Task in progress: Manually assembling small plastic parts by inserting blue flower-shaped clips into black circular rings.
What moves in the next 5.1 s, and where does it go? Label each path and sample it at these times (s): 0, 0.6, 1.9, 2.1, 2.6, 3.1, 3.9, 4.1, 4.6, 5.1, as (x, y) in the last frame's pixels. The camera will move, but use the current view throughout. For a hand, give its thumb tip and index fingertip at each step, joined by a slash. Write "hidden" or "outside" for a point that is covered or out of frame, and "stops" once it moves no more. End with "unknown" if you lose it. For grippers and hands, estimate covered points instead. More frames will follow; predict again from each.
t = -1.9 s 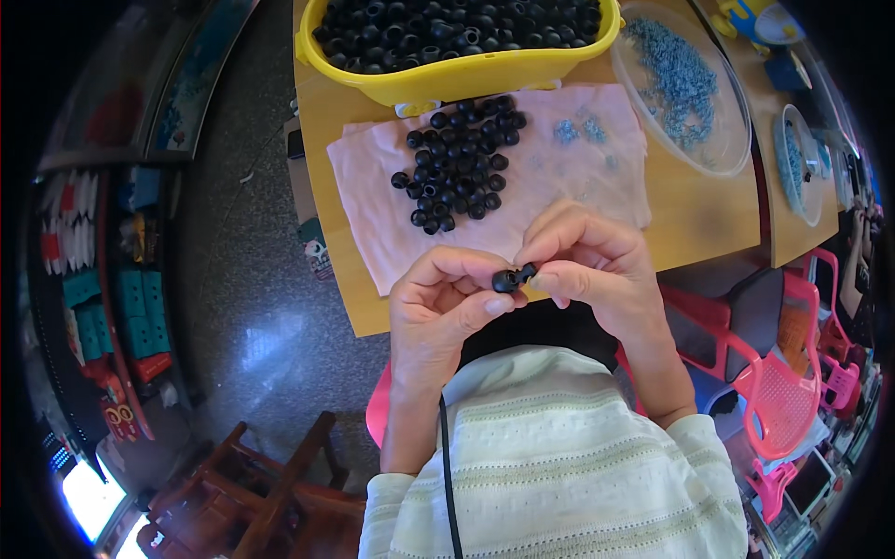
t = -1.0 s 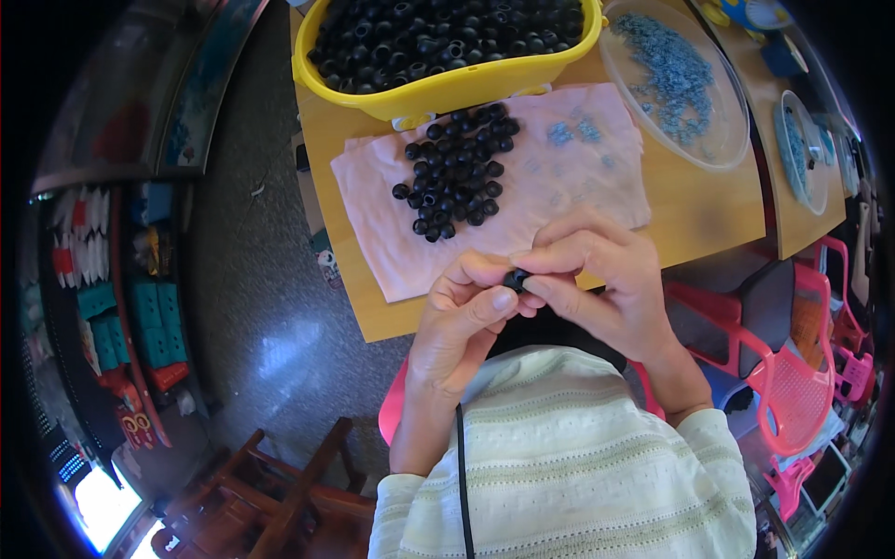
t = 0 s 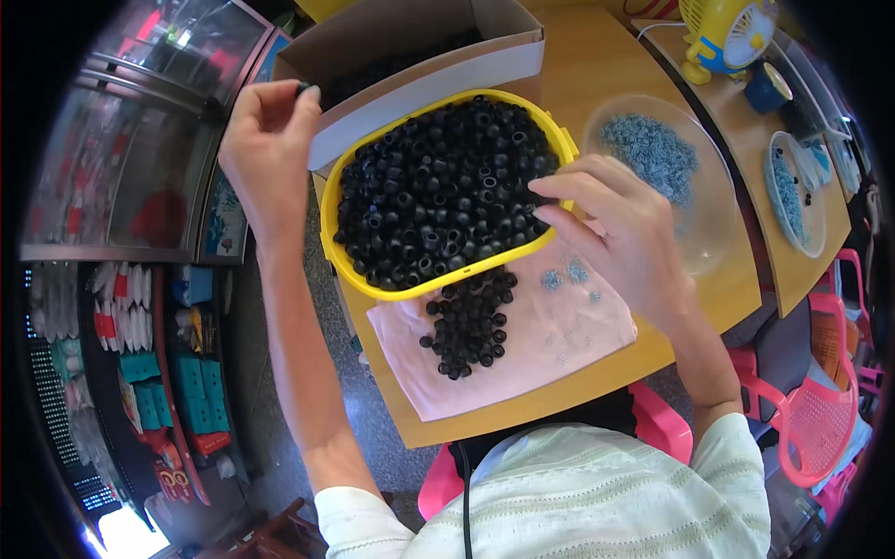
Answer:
black plastic ring bead: hidden hidden (524, 402) (516, 400) (520, 421) (507, 415) (486, 404) (490, 399) (494, 395) (494, 404)
left hand: (311, 92)/(299, 91) (424, 227)/(418, 214) (519, 410)/(517, 394) (510, 409)/(506, 391) (517, 434)/(514, 410) (496, 404)/(494, 389) (481, 418)/(482, 399) (486, 409)/(488, 393) (489, 406)/(493, 388) (490, 415)/(492, 397)
right hand: (551, 214)/(550, 190) (512, 199)/(512, 189) (568, 341)/(566, 334) (564, 337)/(560, 332) (538, 432)/(527, 418) (531, 413)/(505, 392) (591, 66)/(585, 55) (538, 149)/(539, 141) (542, 148)/(553, 137) (553, 156)/(549, 152)

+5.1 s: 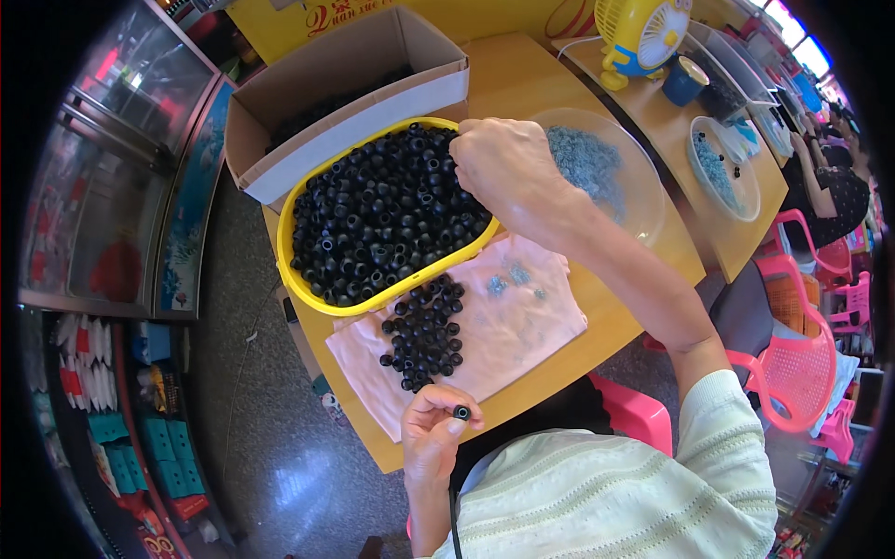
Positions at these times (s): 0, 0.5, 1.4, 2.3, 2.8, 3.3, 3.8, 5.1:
black plastic ring bead: (461, 412) (454, 430) (455, 432) (486, 415) (488, 422) (487, 421) (491, 425) hidden
small black plastic insert: hidden (475, 295) (479, 356) (493, 415) (492, 423) (492, 423) (494, 420) hidden
left hand: (459, 423)/(458, 406) (449, 441)/(448, 422) (453, 444)/(448, 425) (486, 424)/(476, 408) (489, 434)/(481, 416) (489, 434)/(477, 419) (487, 439)/(479, 425) (272, 132)/(261, 130)
right hand: (483, 173)/(478, 171) (486, 308)/(493, 288) (496, 356)/(496, 351) (506, 416)/(504, 406) (502, 420)/(494, 414) (503, 418)/(495, 413) (507, 419)/(499, 405) (461, 212)/(464, 203)

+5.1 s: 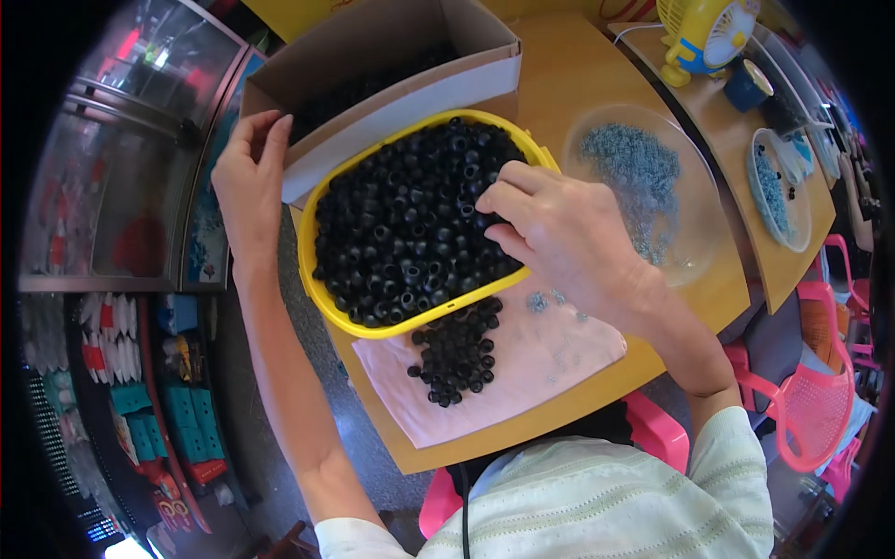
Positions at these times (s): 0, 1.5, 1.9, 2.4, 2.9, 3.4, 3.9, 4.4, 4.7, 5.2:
black plastic ring bead: hidden (513, 430) (519, 422) (525, 442) (488, 436) (447, 428) (386, 349) stops
left hand: (287, 121)/(276, 118) (494, 429)/(503, 419) (513, 431)/(511, 412) (516, 451)/(520, 432) (493, 434)/(496, 416) (444, 438)/(442, 421) (392, 360)/(379, 338) stops
right hand: (505, 226)/(509, 217) (557, 382)/(562, 374) (553, 389)/(555, 385) (535, 451)/(533, 442) (516, 444)/(505, 431) (534, 229)/(533, 208) (467, 272)/(457, 252) (457, 170)/(451, 124) (431, 218)/(421, 168) (391, 266)/(376, 220)

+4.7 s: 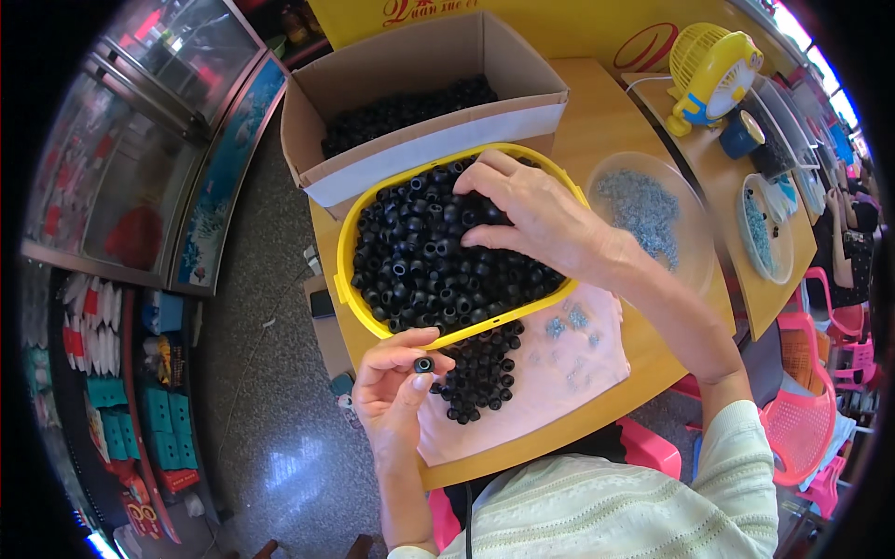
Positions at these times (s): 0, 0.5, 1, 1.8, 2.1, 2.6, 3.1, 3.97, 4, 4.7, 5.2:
black plastic ring bead: (424, 365) (424, 363) (426, 363) (417, 356) (486, 431) (539, 456) (536, 459) (543, 438) (544, 437) (552, 433) (553, 434)
small black plastic insert: hidden hidden hidden (453, 292) (537, 385) (555, 453) (552, 454) (550, 436) (551, 435) (560, 432) (561, 431)
left hand: (427, 379)/(414, 355) (430, 376)/(415, 352) (432, 378)/(417, 355) (417, 371)/(409, 350) (486, 448)/(478, 423) (538, 468)/(526, 451) (531, 474)/(525, 451) (538, 452)/(529, 437) (539, 452)/(530, 437) (548, 448)/(538, 429) (544, 446)/(538, 433)
right hand: (475, 239)/(470, 192) (437, 281)/(428, 234) (379, 212)/(386, 195) (463, 293)/(441, 288) (555, 384)/(528, 380) (572, 449)/(551, 447) (567, 449)/(552, 445) (559, 435)/(556, 427) (559, 435)/(556, 427) (569, 434)/(570, 426) (574, 432)/(571, 424)

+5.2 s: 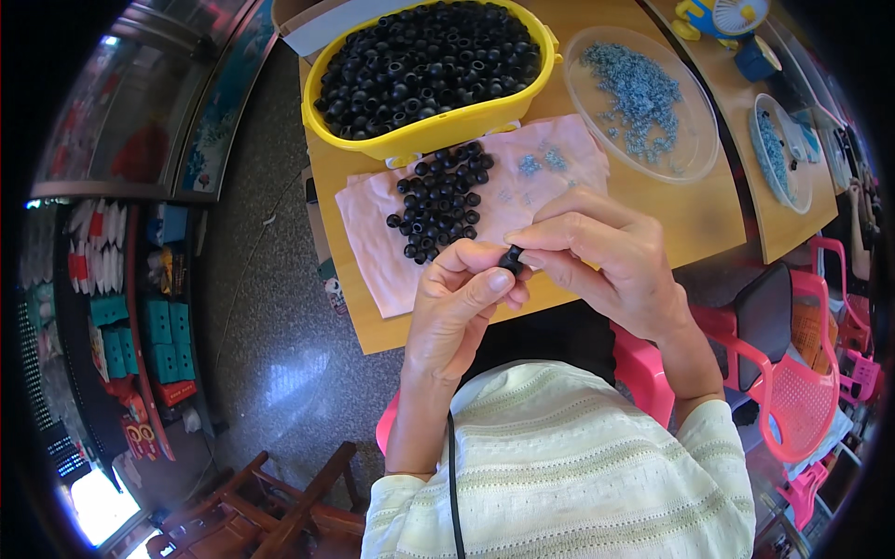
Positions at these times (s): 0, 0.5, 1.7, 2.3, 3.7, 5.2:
black plastic ring bead: (510, 264) (509, 266) outside hidden hidden hidden
black plastic ring bead: hidden hidden hidden hidden (484, 281) (450, 268)
left hand: (498, 277)/(493, 262) (500, 280)/(491, 262) outside (339, 70)/(333, 53) (484, 290)/(476, 268) (438, 278)/(448, 261)
right hand: (534, 258)/(527, 240) (531, 264)/(527, 245) (469, 91)/(466, 66) (450, 86)/(457, 70) (518, 209)/(516, 196) (488, 215)/(481, 195)

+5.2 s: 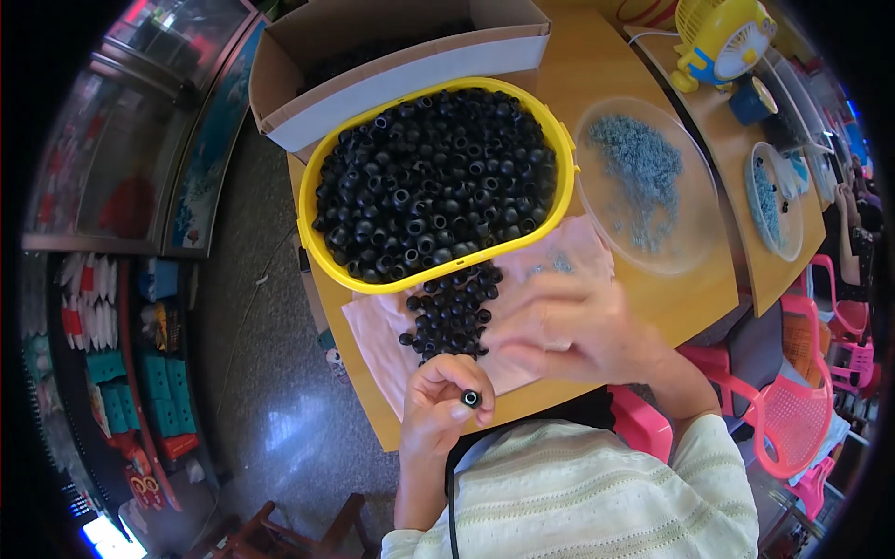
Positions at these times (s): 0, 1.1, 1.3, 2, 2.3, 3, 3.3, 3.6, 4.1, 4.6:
black plastic ring bead: (471, 398) (476, 400) (476, 402) (474, 395) (472, 393) (455, 413) (445, 417) (377, 421) (394, 429) (464, 429)
left hand: (462, 410)/(468, 389) (469, 413)/(471, 391) (471, 413)/(471, 392) (469, 407)/(469, 387) (467, 405)/(467, 385) (448, 425)/(450, 403) (442, 430)/(441, 409) (372, 438)/(371, 412) (391, 445)/(387, 418) (461, 439)/(459, 419)
right hand: (509, 362)/(504, 349) (449, 140)/(448, 126) (437, 163)/(434, 149) (450, 169)/(453, 158) (434, 172)/(440, 161) (519, 313)/(521, 308) (530, 340)/(531, 335) (505, 422)/(500, 411) (485, 432)/(482, 419) (535, 369)/(535, 355)

